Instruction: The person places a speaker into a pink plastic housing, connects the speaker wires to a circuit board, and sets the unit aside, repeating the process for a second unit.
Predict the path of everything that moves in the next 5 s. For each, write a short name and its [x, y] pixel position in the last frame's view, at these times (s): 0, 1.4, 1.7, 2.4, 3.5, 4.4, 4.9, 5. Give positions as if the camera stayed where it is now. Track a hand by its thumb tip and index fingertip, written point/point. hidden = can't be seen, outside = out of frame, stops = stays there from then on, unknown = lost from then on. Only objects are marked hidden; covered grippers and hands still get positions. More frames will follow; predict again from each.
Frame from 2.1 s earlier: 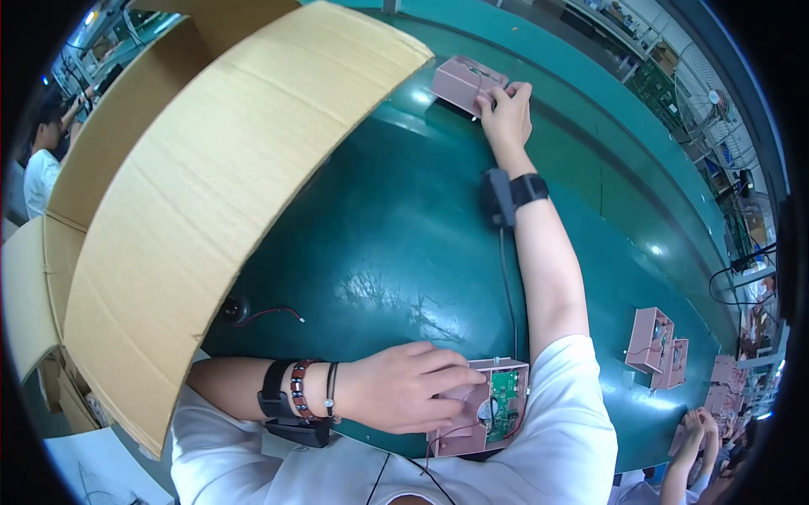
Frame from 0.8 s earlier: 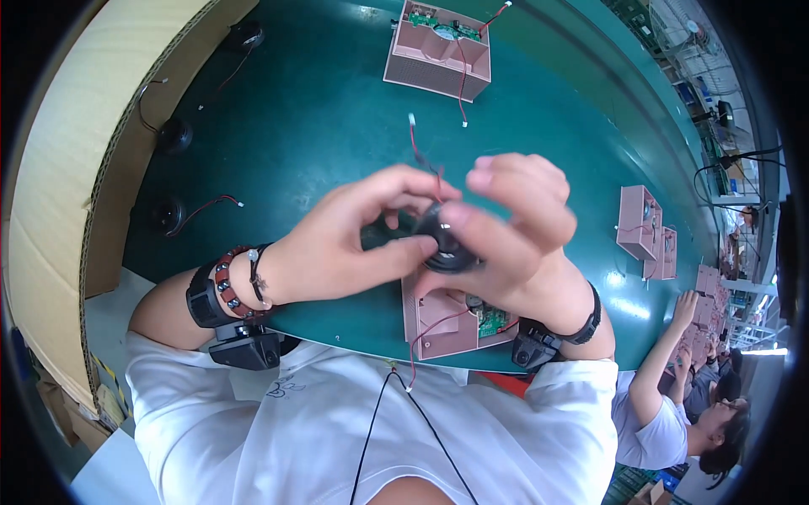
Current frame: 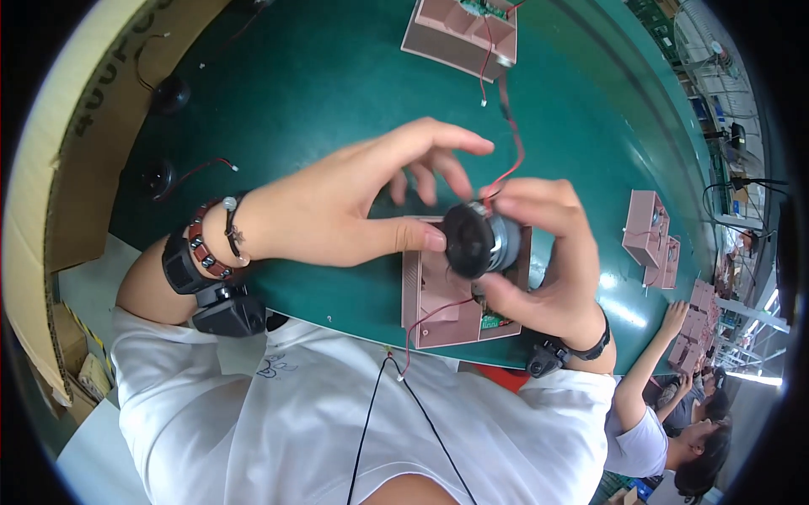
pink plastic housing with circuit board: [458, 300] [458, 290] [454, 290] [445, 266] [455, 267] stops
round black speaker with wires: [480, 240] [439, 265] [438, 266] [425, 251] stops
left hand: [429, 266]/[476, 148] [411, 330]/[446, 215] [409, 331]/[444, 216] [402, 314]/[430, 203] [431, 250]/[440, 194] [442, 233]/[432, 220] [427, 211]/[454, 196] [427, 213]/[453, 201]
right hand: [466, 281]/[488, 208] [446, 296]/[455, 264] [447, 295]/[452, 266] [449, 276]/[443, 237] [504, 192]/[499, 147] [486, 221]/[485, 203] [488, 212]/[498, 198] [488, 208]/[499, 195]

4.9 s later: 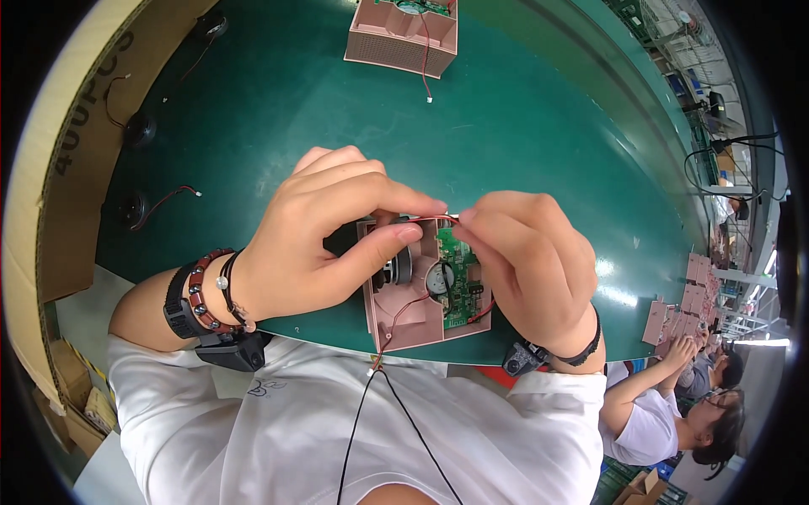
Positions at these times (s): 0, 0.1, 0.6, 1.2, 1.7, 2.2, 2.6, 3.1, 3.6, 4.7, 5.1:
left hand: [395, 231]/[422, 214] [395, 234]/[421, 220] [404, 239]/[415, 229] [407, 241]/[417, 193] [394, 233]/[413, 196] [395, 243]/[416, 212] [399, 246]/[417, 210] unknown
right hand: [460, 228]/[465, 214] [460, 224]/[466, 211] [460, 232]/[447, 217] [463, 251]/[474, 240] [445, 253]/[456, 236] [449, 252]/[458, 240] [455, 249]/[462, 240] [454, 248]/[463, 232] [450, 244]/[460, 231] [442, 246]/[450, 230] [446, 237]/[446, 225]

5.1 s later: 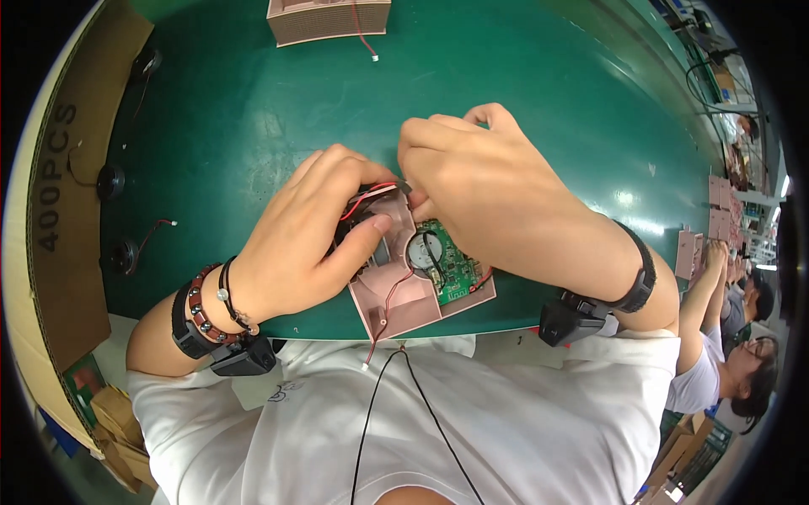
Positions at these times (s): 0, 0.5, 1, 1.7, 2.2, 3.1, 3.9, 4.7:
pink plastic housing with circuit board: [415, 263] [419, 268] [426, 261] [421, 266] [423, 277] [392, 243] [392, 250] [494, 172]
round black speaker with wires: [378, 251] [381, 255] [384, 253] [378, 256] [373, 260] [356, 229] [364, 248] hidden
left hand: [378, 223]/[383, 182] [379, 223]/[388, 176] [381, 223]/[384, 177] [377, 222]/[384, 175] [376, 210]/[394, 185] [370, 238]/[371, 229] [379, 232]/[380, 223] [301, 187]/[333, 171]
right hand: [431, 202]/[426, 189] [424, 206]/[435, 199] [431, 208]/[432, 202] [428, 195]/[423, 181] [436, 194]/[437, 174] [424, 237]/[423, 221] [447, 230]/[441, 215] [463, 224]/[457, 172]

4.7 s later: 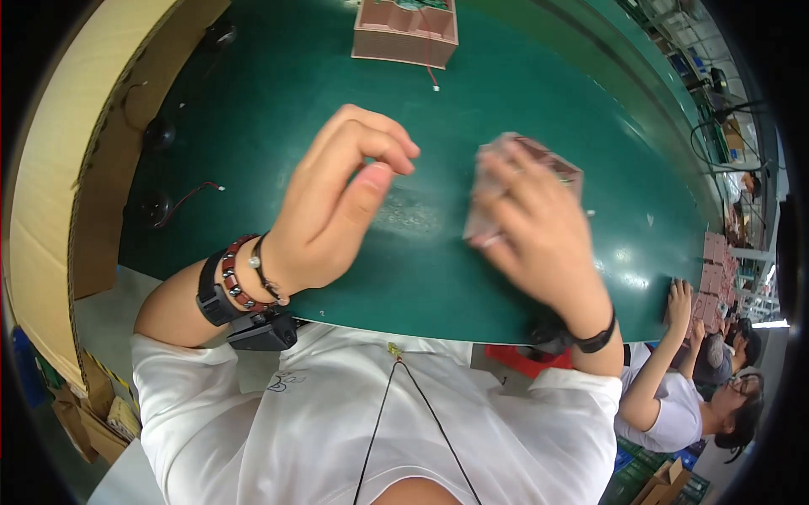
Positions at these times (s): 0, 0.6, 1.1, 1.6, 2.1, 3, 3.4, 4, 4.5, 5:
pink plastic housing with circuit board: [525, 192] [610, 165] stops
pink plastic housing with circuit board: [406, 30] [382, 12] [360, 75] [407, 145] [420, 163] [455, 201] [464, 221] [376, 244] [411, 183] [411, 183]
round black speaker with wires: [221, 35] [221, 35] [246, 32] [274, 30] [305, 30] [526, 96] [467, 126] [357, 154] [363, 161] [349, 172]
left hand: [377, 174]/[398, 170] [418, 218]/[422, 197] [424, 184]/[420, 152] [440, 238]/[429, 209] [447, 254]/[443, 229] [389, 192]/[388, 151] [418, 292]/[423, 219] [349, 252]/[345, 199] [355, 213]/[367, 155] [360, 235]/[347, 147]
right hand: [481, 245]/[484, 198] [423, 58]/[421, 14] [431, 176]/[444, 147] [266, 46]/[230, 34] [345, 56]/[298, 47] [526, 132]/[521, 61] [468, 145]/[453, 99] [362, 200]/[335, 169] [366, 233]/[308, 248] [374, 237]/[354, 139]

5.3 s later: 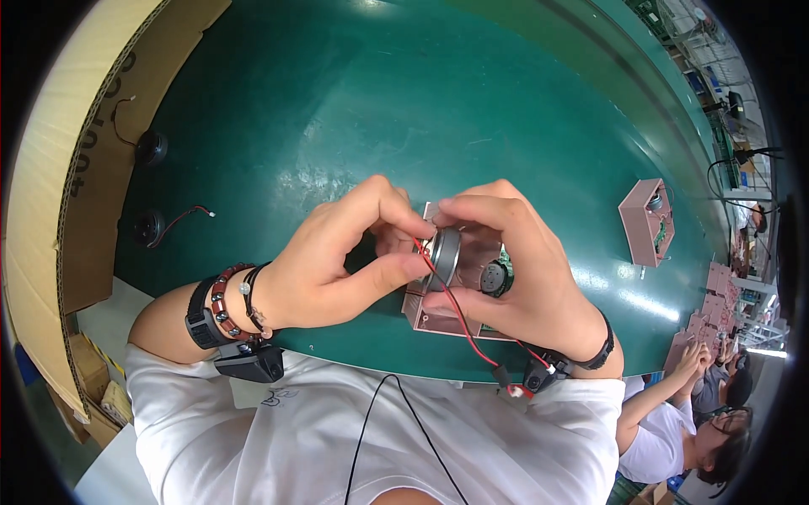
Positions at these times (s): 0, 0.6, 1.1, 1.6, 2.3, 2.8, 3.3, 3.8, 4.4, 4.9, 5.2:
round black speaker with wires: [437, 259] [505, 222] [461, 251] [459, 249] [459, 248] [460, 251] [459, 251] [450, 276] [441, 284] stops
left hand: [419, 279]/[416, 234] [429, 276]/[420, 257] [409, 343]/[419, 311] [411, 335]/[421, 315] [407, 334]/[416, 314] [410, 334]/[413, 315] [406, 327]/[416, 317] [404, 338]/[403, 340] [397, 345]/[396, 349] [399, 344]/[400, 345] [407, 345]/[406, 333]
right hand: [428, 304]/[433, 222] [489, 283]/[507, 192] [465, 288]/[478, 231] [462, 279]/[479, 238] [469, 275]/[478, 239] [467, 281]/[477, 242] [461, 281]/[476, 239] [459, 311]/[470, 269] [452, 313]/[455, 266] [453, 305]/[453, 260] [451, 306]/[453, 261]

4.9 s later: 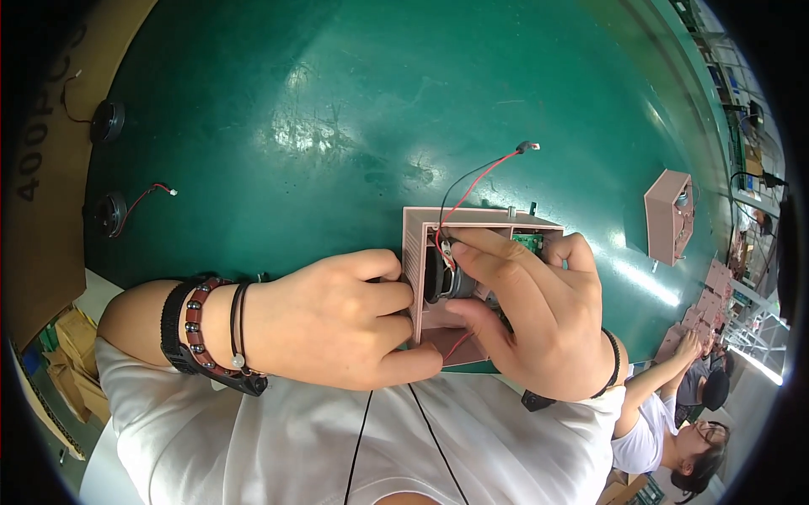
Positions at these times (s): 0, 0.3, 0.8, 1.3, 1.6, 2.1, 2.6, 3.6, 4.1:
round black speaker with wires: [449, 273] [446, 272] [450, 266] [448, 266] [441, 278] [438, 264] [449, 256] [439, 248] [427, 258]
left hand: [393, 342]/[395, 346] [403, 343]/[402, 331] [402, 338]/[384, 330] [399, 343]/[391, 330] [409, 338]/[401, 322] [415, 339]/[411, 322] [411, 335]/[414, 311] [395, 344]/[387, 330] [382, 341]/[366, 331]
right hand: [461, 301]/[468, 252] [458, 303]/[467, 253] [460, 302]/[464, 223] [462, 294]/[437, 181] [456, 285]/[419, 196] [459, 267]/[418, 170] [456, 277]/[411, 210] [519, 194]/[506, 120] [523, 185]/[517, 156]

